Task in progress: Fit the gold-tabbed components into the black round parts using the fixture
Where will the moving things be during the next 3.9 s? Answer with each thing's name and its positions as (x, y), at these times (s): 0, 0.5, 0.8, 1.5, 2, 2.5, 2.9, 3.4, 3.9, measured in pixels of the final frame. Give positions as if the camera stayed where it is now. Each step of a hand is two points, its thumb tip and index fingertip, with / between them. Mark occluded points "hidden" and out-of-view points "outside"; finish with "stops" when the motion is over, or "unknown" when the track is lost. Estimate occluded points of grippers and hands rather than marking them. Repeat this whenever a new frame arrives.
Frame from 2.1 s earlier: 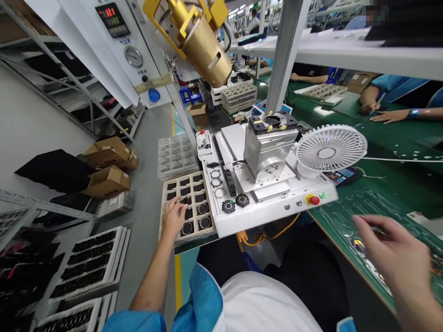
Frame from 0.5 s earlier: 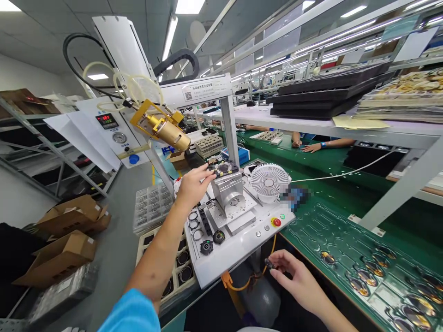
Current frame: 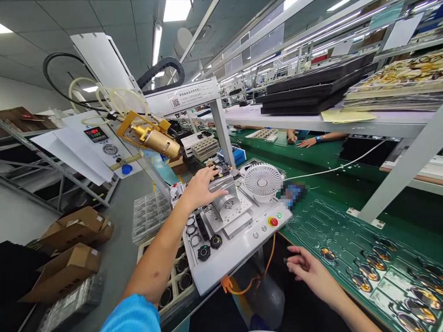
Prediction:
black round watch case: (287, 262) (283, 240) (293, 242) (262, 291) (261, 296) (261, 298) (267, 305) (245, 289) (249, 289)
black round watch case: (217, 172) (204, 162) stops
gold-tabbed round display: (328, 255) (328, 255) (328, 255) (328, 255) (327, 250) (329, 250) (268, 281) (244, 261) (244, 262)
left hand: (227, 193)/(219, 172) (233, 271)/(234, 265) (258, 310)/(259, 305) (259, 300)/(256, 275) (265, 304)/(260, 282) (265, 306)/(259, 285) (263, 315)/(267, 273) (242, 297)/(244, 263) (264, 326)/(243, 267)
right hand: (286, 261)/(285, 250) (280, 238)/(281, 218) (281, 242)/(280, 223) (265, 295)/(263, 265) (331, 256)/(332, 254) (331, 249)/(325, 247) (276, 271)/(272, 277) (249, 225)/(256, 228) (248, 251)/(253, 257)

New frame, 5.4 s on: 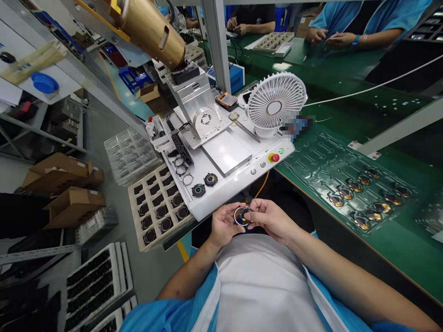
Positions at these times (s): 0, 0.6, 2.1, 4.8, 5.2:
black round watch case: (242, 216) (240, 219) (232, 211) hidden hidden
black round watch case: (183, 70) (183, 70) (183, 70) (183, 70) (200, 78)
gold-tabbed round display: (246, 215) (246, 217) (232, 213) hidden hidden
left hand: (243, 230)/(237, 205) (245, 233)/(235, 208) (235, 218)/(231, 200) (176, 208)/(180, 209) (180, 207)/(177, 214)
right hand: (243, 216)/(253, 215) (239, 219)/(250, 212) (243, 158)/(253, 162) unknown

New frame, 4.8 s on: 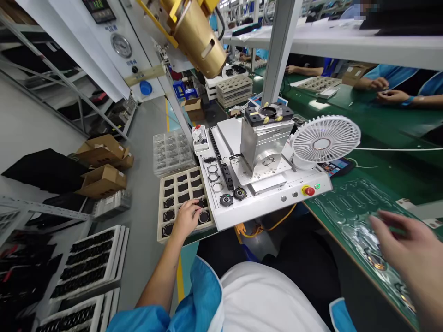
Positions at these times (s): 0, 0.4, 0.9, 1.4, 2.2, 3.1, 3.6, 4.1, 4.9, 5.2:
black round watch case: (267, 112) (277, 103) (311, 114) (298, 223) (313, 201) (276, 233) (277, 237) (278, 242) (276, 244) (268, 232)
black round watch case: (201, 203) (200, 204) (199, 203) (241, 124) (265, 113) (250, 97) stops
gold-tabbed round display: outside outside outside outside outside outside outside (391, 238) (293, 230) (284, 221)
left hand: (200, 209)/(202, 211) (203, 209)/(198, 215) (197, 208)/(201, 206) (243, 132)/(245, 131) (278, 141)/(274, 111) (270, 241)/(269, 224) (276, 244)/(272, 229) (278, 252)/(274, 236) (274, 252)/(274, 223) (269, 239)/(268, 219)

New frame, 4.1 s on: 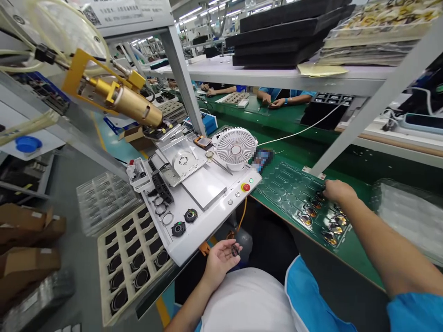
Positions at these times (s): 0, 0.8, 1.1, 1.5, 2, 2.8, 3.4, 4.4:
black round watch case: (235, 250) (229, 255) (221, 247) (221, 254) (233, 248) (233, 248) (222, 252) (222, 251)
gold-tabbed round display: (293, 209) (225, 240) (217, 237) (216, 237) (225, 225) (228, 237) (219, 252) (223, 249)
left hand: (239, 258)/(234, 243) (229, 264)/(228, 233) (224, 253)/(223, 231) (224, 264)/(220, 234) (244, 270)/(237, 235) (236, 274)/(231, 246) (227, 268)/(218, 241) (227, 267)/(216, 241)

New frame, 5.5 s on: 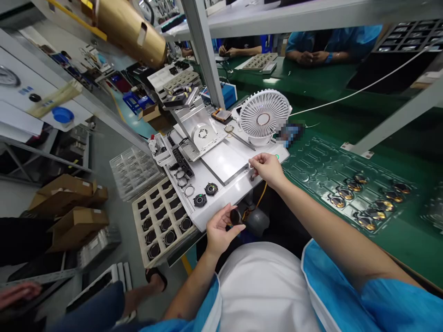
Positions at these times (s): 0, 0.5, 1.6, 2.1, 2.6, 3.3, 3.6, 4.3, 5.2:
black round watch case: (235, 217) (238, 214) (343, 204) hidden hidden hidden hidden hidden hidden
black round watch case: (179, 95) (179, 95) (179, 95) (179, 95) (179, 95) (196, 102) (192, 78) (263, 199) (277, 178)
black round watch case: hidden hidden (143, 234) (143, 234) (143, 234) (139, 242) (125, 212) (199, 98) (200, 101)
gold-tabbed round display: (235, 217) (238, 214) (343, 204) hidden hidden hidden hidden hidden hidden
left hand: (243, 227)/(231, 204) (245, 224)/(233, 202) (255, 225)/(250, 211) (194, 213)/(194, 210) (148, 230)/(152, 232) (149, 231)/(151, 233) (149, 213)/(148, 214) (210, 99)/(201, 114) (221, 133)/(203, 107)
right hand: (244, 161)/(252, 163) (237, 211)/(245, 216) (335, 199)/(348, 213) unknown

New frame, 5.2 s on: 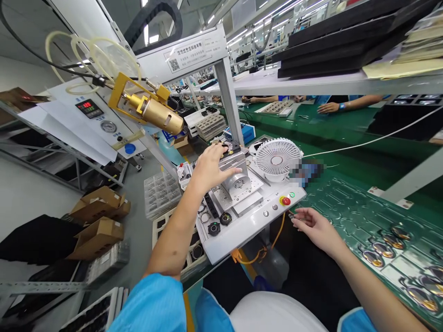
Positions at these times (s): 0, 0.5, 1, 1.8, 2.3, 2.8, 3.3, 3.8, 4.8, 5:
black round watch case: (293, 217) (291, 218) (291, 234) (257, 257) (262, 260) (281, 272) (257, 270) (254, 261) (261, 262) (263, 262)
gold-tabbed round display: (400, 232) (400, 232) (400, 232) (400, 232) (391, 228) (287, 237) (266, 247) (260, 242) (264, 235) (265, 238)
left hand: (240, 171)/(227, 149) (237, 229)/(236, 210) (268, 271)/(266, 256) (258, 260)/(255, 248) (265, 266)/(262, 254) (285, 292)/(281, 248) (253, 275)/(263, 243) (253, 264)/(258, 241) (278, 297)/(266, 249) (275, 300)/(267, 253)
right hand: (291, 218)/(294, 212) (285, 219)/(288, 197) (287, 237)/(286, 216) (396, 240)/(397, 239) (384, 215)/(391, 213) (286, 240)/(283, 225) (269, 247)/(267, 250) (264, 198)/(266, 200) (261, 237)/(260, 236) (261, 242)/(264, 242)

